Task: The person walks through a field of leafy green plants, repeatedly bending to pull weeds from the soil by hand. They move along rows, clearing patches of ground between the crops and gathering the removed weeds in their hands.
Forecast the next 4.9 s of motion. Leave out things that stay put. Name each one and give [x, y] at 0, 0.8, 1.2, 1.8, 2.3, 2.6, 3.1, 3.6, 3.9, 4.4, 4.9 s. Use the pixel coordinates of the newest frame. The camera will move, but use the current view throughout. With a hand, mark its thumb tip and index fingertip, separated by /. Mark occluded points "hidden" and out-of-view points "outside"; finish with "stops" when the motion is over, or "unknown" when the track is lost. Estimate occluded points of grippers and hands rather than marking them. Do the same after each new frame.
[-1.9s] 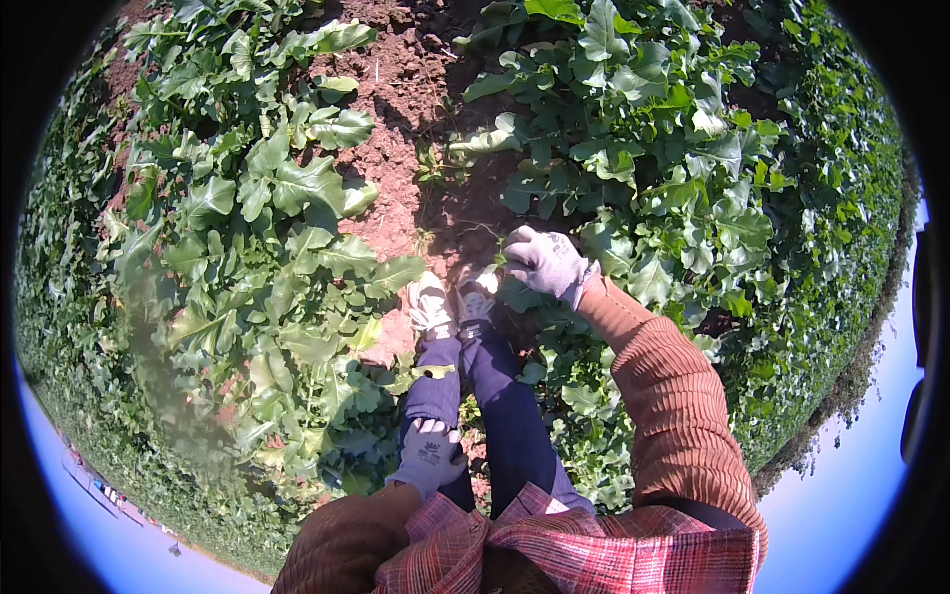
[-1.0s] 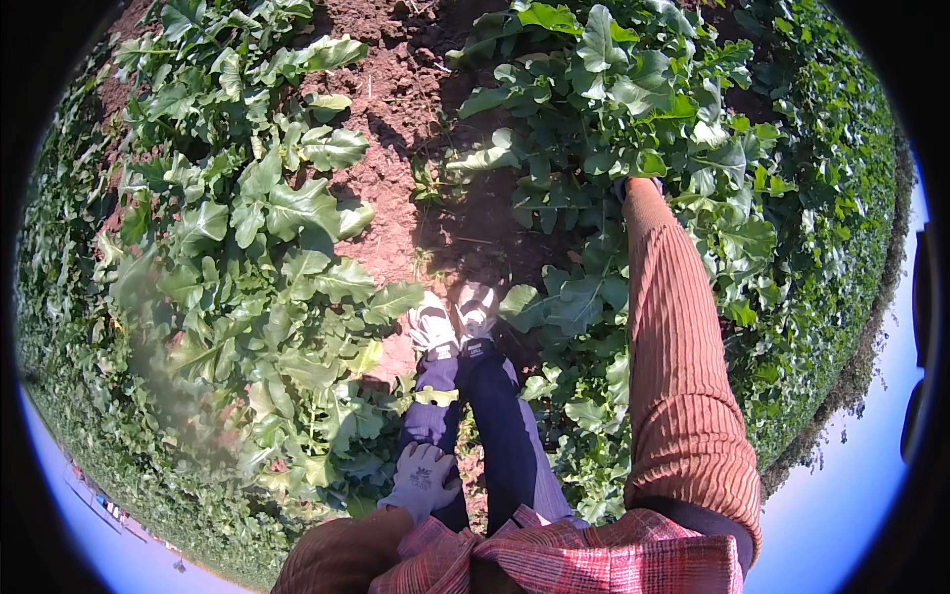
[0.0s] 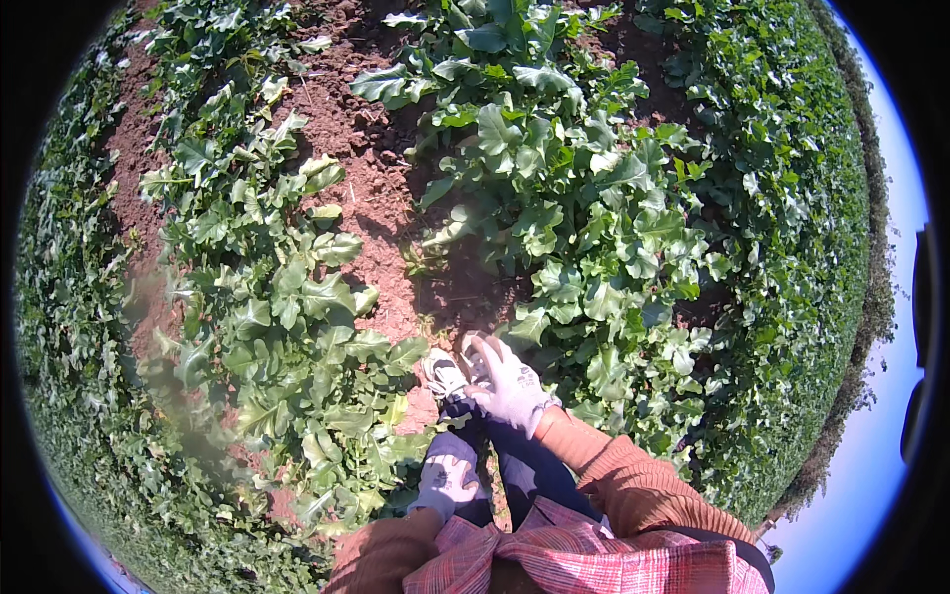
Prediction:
left hand: [476, 487]/[467, 467] [448, 444]/[441, 418] [433, 402]/[420, 364] [428, 331]/[413, 299] [408, 283]/[396, 259] [397, 262]/[388, 241] [360, 179]/[354, 168] [328, 116]/[318, 103] [327, 102]/[316, 92] stops
right hand: [470, 392]/[479, 338] [484, 410]/[484, 382] [480, 374]/[479, 347] [481, 317]/[486, 298] [407, 172]/[401, 160] [457, 86]/[468, 77] [457, 68]/[467, 72] [470, 25]/[476, 22] [496, 46]/[510, 37] [470, 42]/[465, 30] [462, 23]/[460, 7]

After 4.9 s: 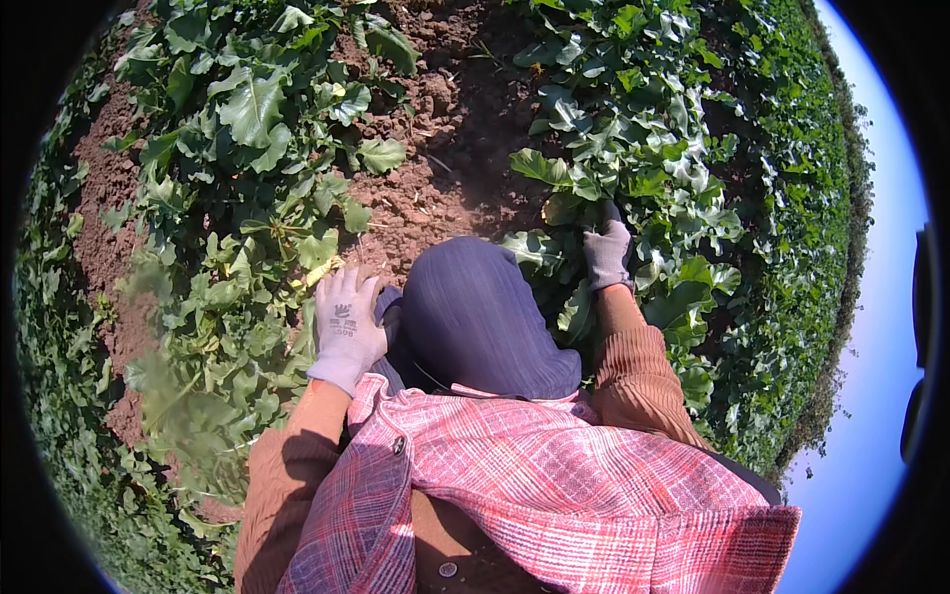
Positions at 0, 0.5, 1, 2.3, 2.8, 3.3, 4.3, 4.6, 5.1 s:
small green leafy weed: hidden [495, 204] [469, 174] stops
right hand: [585, 223]/[594, 198] [544, 218]/[573, 204] [453, 224]/[445, 183] [483, 108]/[486, 96] [453, 116]/[445, 101] [529, 41]/[532, 34] [536, 37]/[545, 30] [533, 29]/[541, 27] [510, 41]/[516, 30]

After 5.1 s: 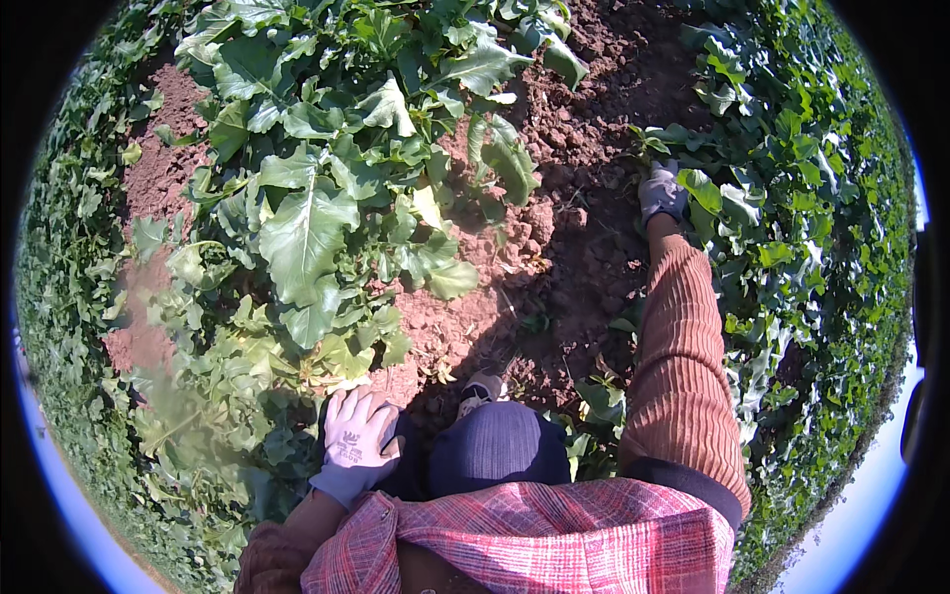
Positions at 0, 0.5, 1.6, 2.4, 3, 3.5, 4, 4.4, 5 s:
green weed with narrow leaves: [649, 144] [521, 324] [521, 324] [521, 324] [521, 324] [521, 324] [521, 324] [521, 324] hidden
yellow-green weed with oval leaves: hidden hidden hidden [360, 313] [328, 290] [424, 337] [436, 400] stops
left hand: [398, 444]/[391, 413] [398, 440]/[392, 410] [395, 464]/[379, 432] [386, 462]/[373, 433] [382, 469]/[368, 452] [380, 469]/[367, 450] [385, 465]/[372, 445] [378, 462]/[370, 445] [384, 458]/[375, 447]
right hand: [640, 181]/[652, 169] [630, 160]/[644, 128] [534, 240]/[536, 209] [376, 347]/[364, 303] [321, 322]/[333, 317] [407, 366]/[423, 340] [393, 363]/[394, 340] [298, 301]/[298, 296] [269, 305]/[281, 290]

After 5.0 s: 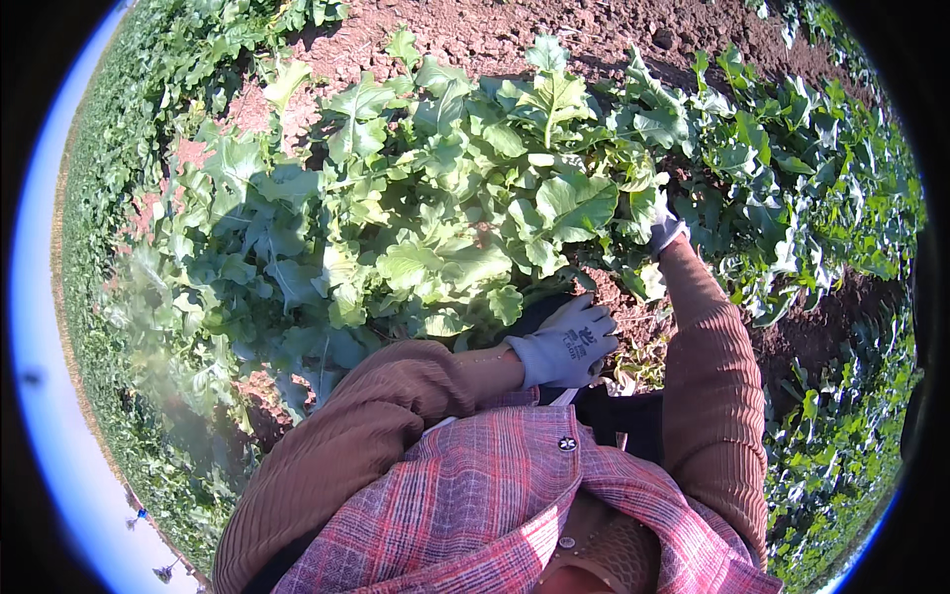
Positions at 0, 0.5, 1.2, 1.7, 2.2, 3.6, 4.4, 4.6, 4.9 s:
small leafy weed sprig: hidden [763, 306] [733, 355] [733, 355] [733, 355] hidden hidden hidden hidden
left hand: [593, 363]/[600, 349] [494, 183]/[496, 168] [499, 179]/[496, 178] [491, 191]/[486, 193] [336, 371]/[346, 350] [503, 341]/[494, 332] [447, 302]/[430, 285] [408, 295]/[401, 264] [441, 295]/[427, 262]
right hand: [626, 180]/[619, 179] [745, 374]/[751, 330] [635, 357]/[642, 321] [628, 356]/[635, 320] [635, 363]/[640, 329] [633, 358]/[636, 325] [631, 353]/[635, 324] [627, 349]/[631, 321] [624, 347]/[628, 317]

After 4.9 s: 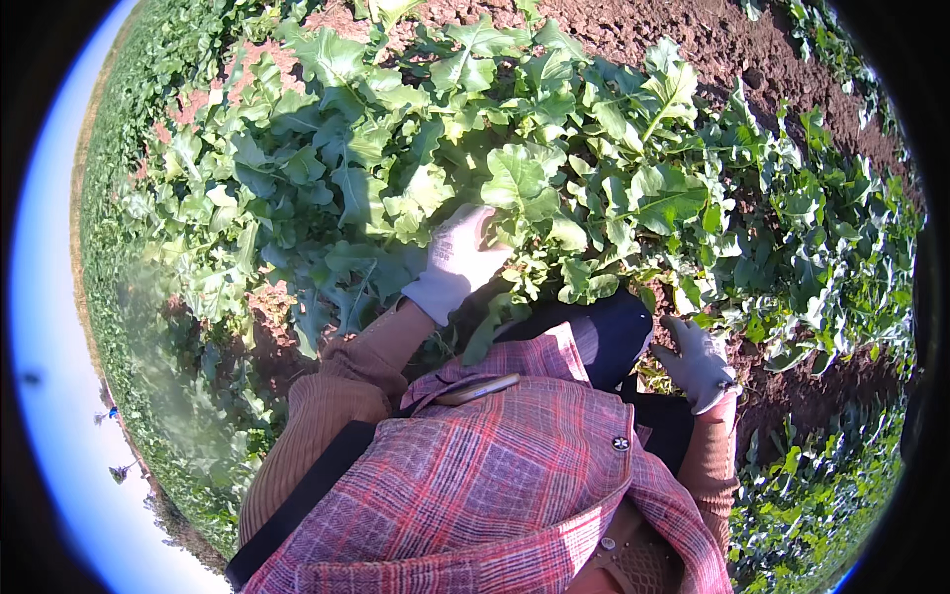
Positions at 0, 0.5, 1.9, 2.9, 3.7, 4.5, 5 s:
left hand: [498, 249]/[493, 213] [495, 240]/[491, 219] [352, 169]/[349, 159] [311, 309]/[310, 304] [364, 193]/[352, 190] [248, 295]/[241, 294] [299, 237]/[303, 223]

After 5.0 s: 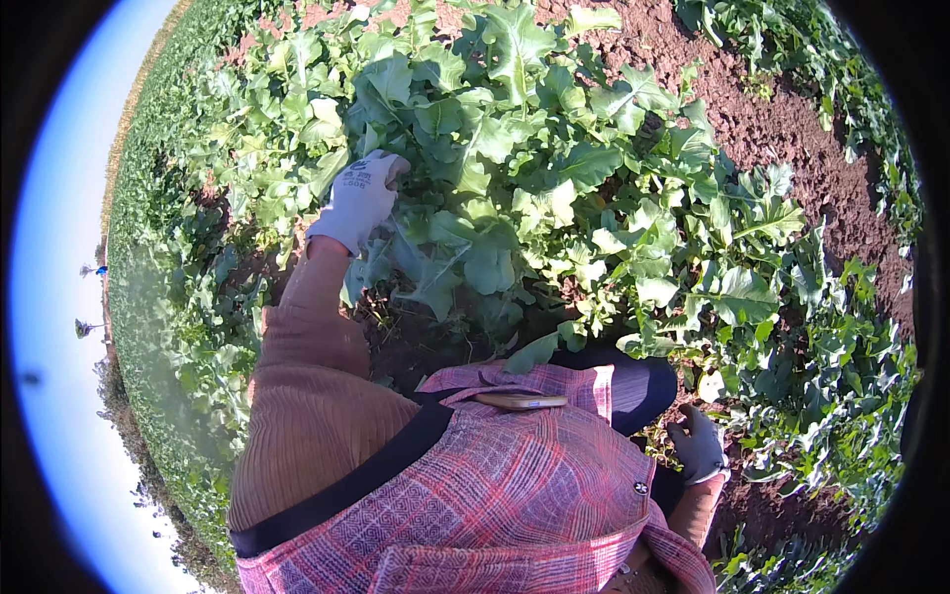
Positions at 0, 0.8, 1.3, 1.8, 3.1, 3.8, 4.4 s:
left hand: [392, 184]/[401, 171] [389, 169]/[397, 146] [381, 172]/[375, 161] [377, 176]/[371, 170] [395, 166]/[381, 160] [253, 275]/[245, 248] [550, 135]/[574, 102]
right hand: [671, 428]/[682, 409] [671, 423]/[686, 401] [671, 423]/[687, 401] [670, 422]/[685, 401] [670, 421]/[686, 401] [667, 418]/[681, 400] [668, 387]/[692, 362]

